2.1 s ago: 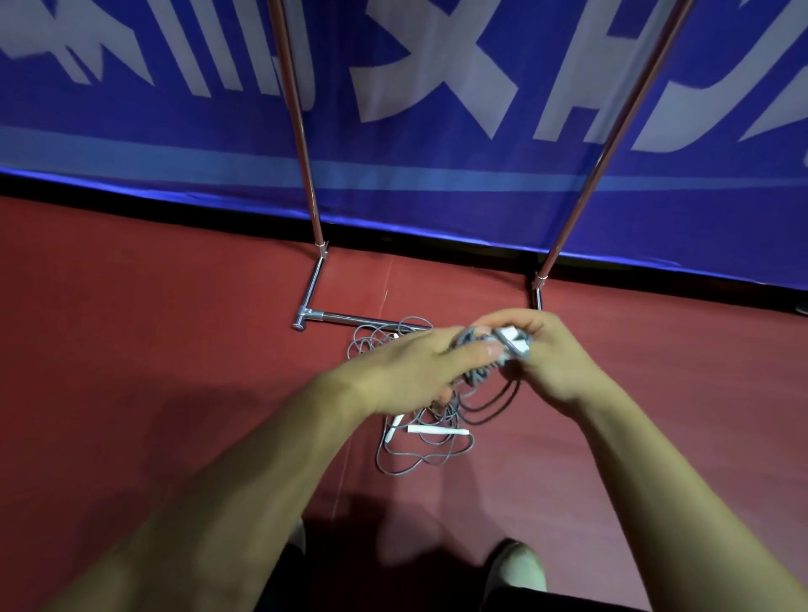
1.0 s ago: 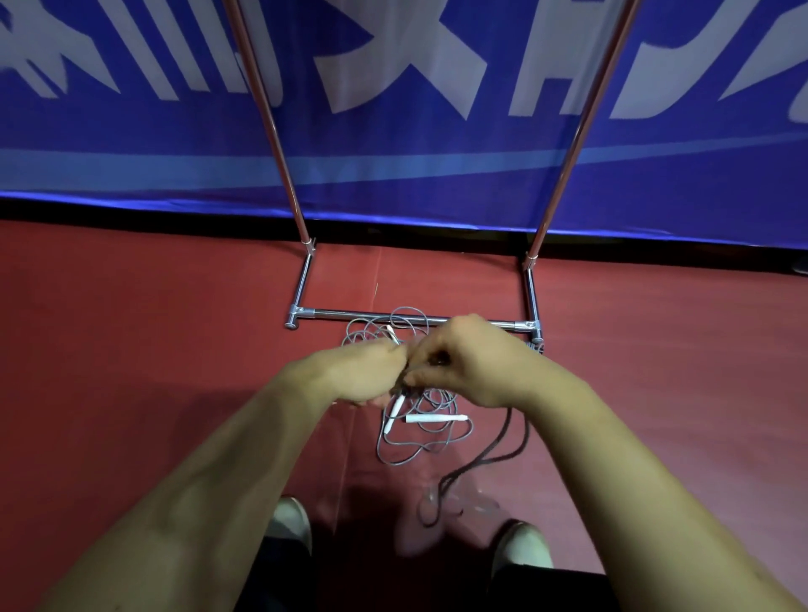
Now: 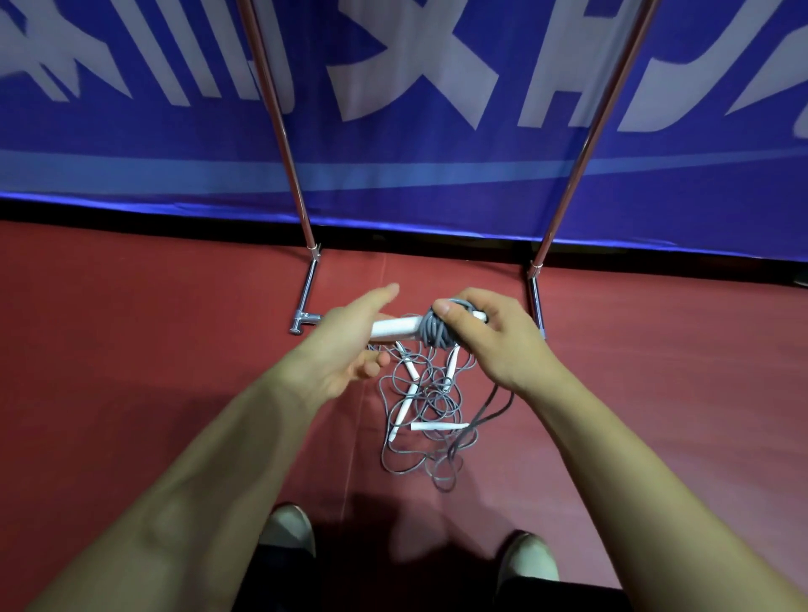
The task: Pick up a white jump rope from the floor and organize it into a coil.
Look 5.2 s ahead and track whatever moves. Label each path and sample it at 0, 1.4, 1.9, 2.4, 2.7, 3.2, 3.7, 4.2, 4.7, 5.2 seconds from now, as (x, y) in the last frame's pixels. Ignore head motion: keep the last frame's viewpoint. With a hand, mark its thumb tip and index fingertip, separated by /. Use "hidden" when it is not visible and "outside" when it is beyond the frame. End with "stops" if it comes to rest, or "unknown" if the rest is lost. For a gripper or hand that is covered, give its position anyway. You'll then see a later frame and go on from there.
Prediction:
white-handled jump rope with gray cord: (433, 327) (433, 297) (418, 360) (435, 293) (408, 301) (445, 376) (418, 290) (440, 374) (436, 260) (408, 311)
left hand: (398, 288)/(398, 321) (388, 273)/(392, 290) (407, 302)/(395, 312) (386, 263)/(394, 282) (369, 261)/(366, 275) (433, 317)/(424, 335) (363, 257)/(375, 281) (438, 313)/(428, 332) (401, 247)/(421, 271) (383, 267)/(377, 287)
right hand: (437, 302)/(454, 332) (436, 323)/(443, 344) (414, 344)/(417, 339) (439, 313)/(440, 336) (395, 339)/(406, 357) (426, 342)/(443, 338) (387, 347)/(389, 357) (431, 344)/(434, 341) (442, 289)/(442, 307) (388, 345)/(390, 348)

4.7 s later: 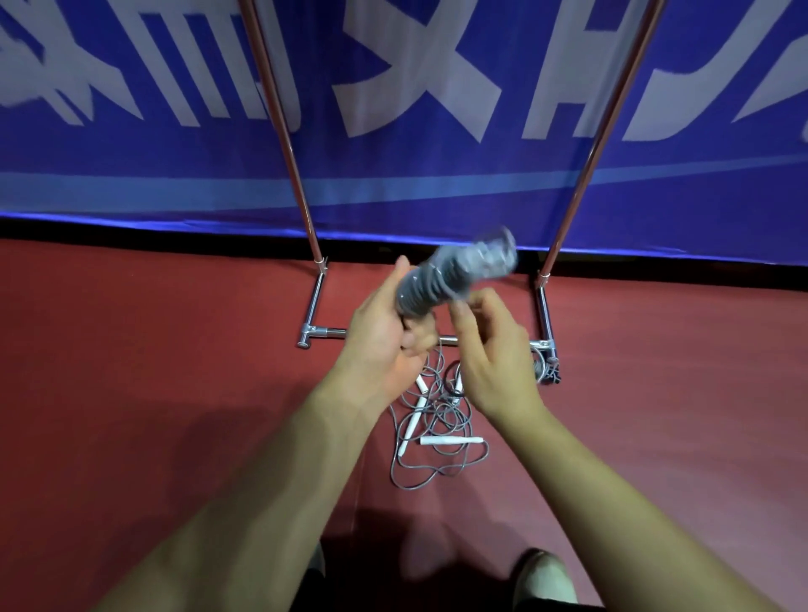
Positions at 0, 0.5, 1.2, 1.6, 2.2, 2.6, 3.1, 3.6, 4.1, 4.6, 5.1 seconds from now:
white-handled jump rope with gray cord: (444, 275) (416, 327) (456, 307) (426, 315) (479, 306) (427, 325) (391, 287) (410, 312) (373, 279) (369, 288) (373, 288)
left hand: (409, 263)/(430, 287) (391, 282)/(385, 302) (402, 270)/(419, 291) (376, 274)/(383, 283) (480, 315)/(484, 296) (450, 281)/(480, 316) (423, 289)/(410, 286) (436, 296)/(433, 298) (399, 260)/(390, 267) (367, 254)/(385, 269) (352, 255)/(400, 267)
right hand: (450, 305)/(451, 323) (397, 362)/(399, 364) (451, 323)/(443, 347) (397, 361)/(404, 367) (480, 279)/(485, 328) (424, 305)/(403, 366) (431, 341)/(456, 370) (462, 307)/(463, 317) (417, 321)/(399, 316) (401, 332)/(417, 318) (403, 325)/(434, 309)

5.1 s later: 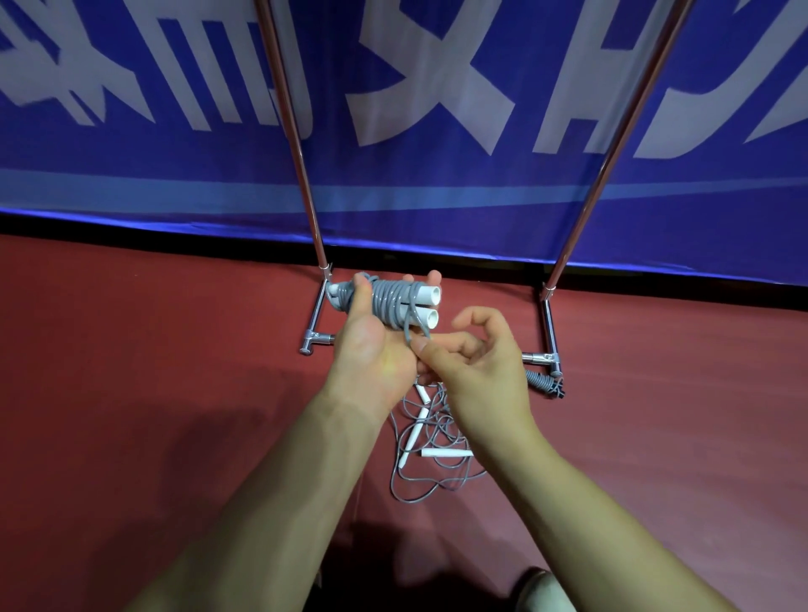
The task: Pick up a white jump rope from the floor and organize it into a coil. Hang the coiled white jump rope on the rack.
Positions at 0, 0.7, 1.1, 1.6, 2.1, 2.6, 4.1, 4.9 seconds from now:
white-handled jump rope with gray cord: (386, 302) (376, 304) (392, 306) (394, 308) (403, 310) (410, 301) (515, 163) outside
left hand: (365, 267)/(413, 281) (357, 266)/(401, 283) (376, 269)/(423, 283) (375, 274)/(430, 285) (383, 275)/(437, 286) (409, 272)/(442, 290) (492, 182)/(502, 160) outside
right hand: (416, 342)/(448, 326) (423, 336)/(410, 323) (431, 328)/(427, 304) (433, 339)/(437, 305) (428, 338)/(443, 294) (439, 335)/(456, 310) (480, 195)/(531, 154) outside

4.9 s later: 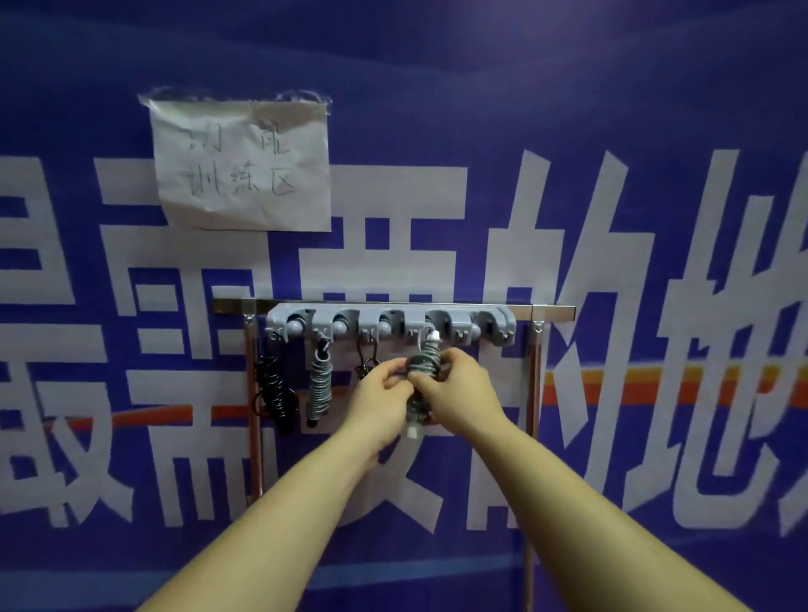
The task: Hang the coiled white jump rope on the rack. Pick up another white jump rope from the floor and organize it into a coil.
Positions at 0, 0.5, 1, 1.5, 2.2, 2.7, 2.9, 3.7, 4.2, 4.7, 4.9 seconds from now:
left hand: (404, 385)/(412, 365) (407, 388)/(408, 350) (399, 491)/(407, 470) outside outside outside outside outside outside outside outside
right hand: (409, 372)/(424, 363) (404, 374)/(414, 373) (402, 479)/(402, 475) outside outside outside outside outside outside outside outside

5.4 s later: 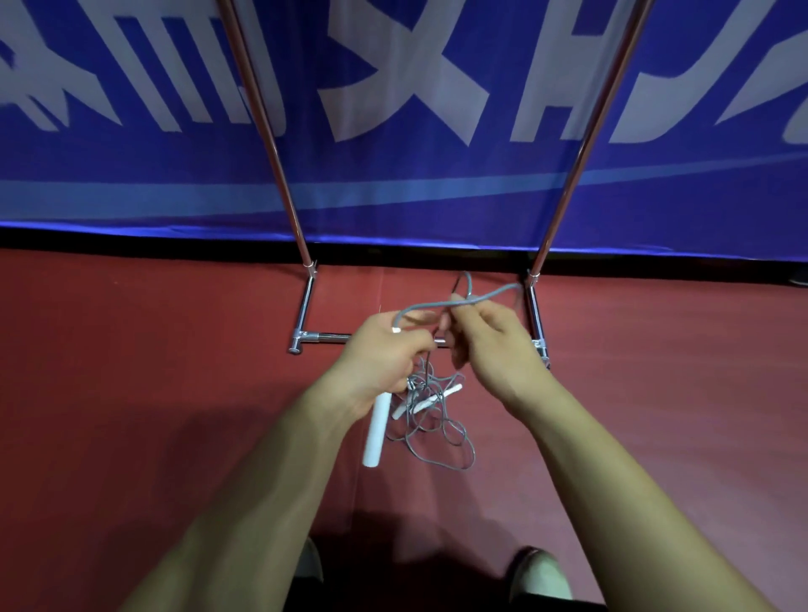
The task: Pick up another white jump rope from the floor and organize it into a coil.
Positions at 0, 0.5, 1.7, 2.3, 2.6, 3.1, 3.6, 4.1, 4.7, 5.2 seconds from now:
white-handled jump rope with gray cord: (401, 379) (411, 383) (425, 364) (415, 364) (421, 363) (414, 370) (413, 367) (412, 362) (407, 365) (405, 364)
left hand: (430, 343)/(445, 326) (425, 285)/(425, 313) (426, 283)/(434, 303) (441, 331)/(431, 351) (428, 286)/(434, 317) (428, 324)/(444, 319) (434, 289)/(444, 315) (424, 259)/(444, 278) (446, 302)/(457, 322) (434, 284)/(444, 278)
right hand: (450, 296)/(440, 332) (430, 353)/(441, 341) (444, 332)/(449, 314) (457, 259)/(441, 276) (448, 324)/(449, 312) (445, 279)/(440, 307) (428, 342)/(437, 337) (413, 331)/(421, 346) (473, 289)/(459, 290) (430, 325)/(435, 344)

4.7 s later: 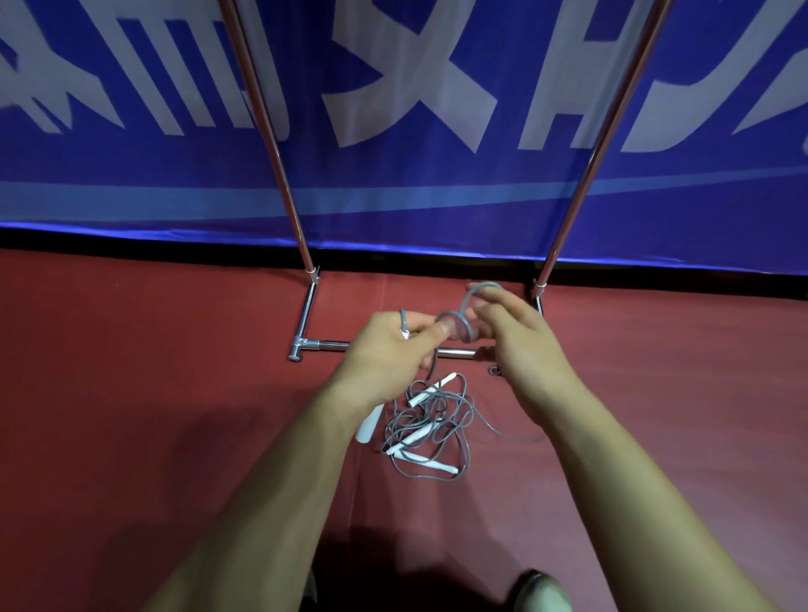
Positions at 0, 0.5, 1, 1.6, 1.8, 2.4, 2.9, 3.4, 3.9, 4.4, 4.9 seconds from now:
white-handled jump rope with gray cord: (404, 389) (404, 388) (400, 382) (406, 387) (405, 388) (418, 393) (419, 392) (416, 389) (419, 392) (427, 381) (415, 387)
left hand: (448, 317)/(460, 339) (436, 299)/(447, 293) (431, 306)/(441, 336) (423, 332)/(441, 335) (440, 330)/(431, 354) (435, 278)/(444, 309) (431, 275)/(449, 291) (444, 308)/(438, 349) (443, 329)/(468, 320) (463, 342)/(451, 367) (441, 314)/(445, 331)
right hand: (478, 304)/(462, 305) (431, 340)/(436, 361) (456, 310)/(446, 277) (454, 294)/(445, 312) (471, 274)/(457, 283) (417, 352)/(431, 346) (422, 341)/(426, 357) (459, 312)/(454, 285) (465, 295)/(451, 320) (528, 248)/(513, 254) (452, 339)/(445, 345)

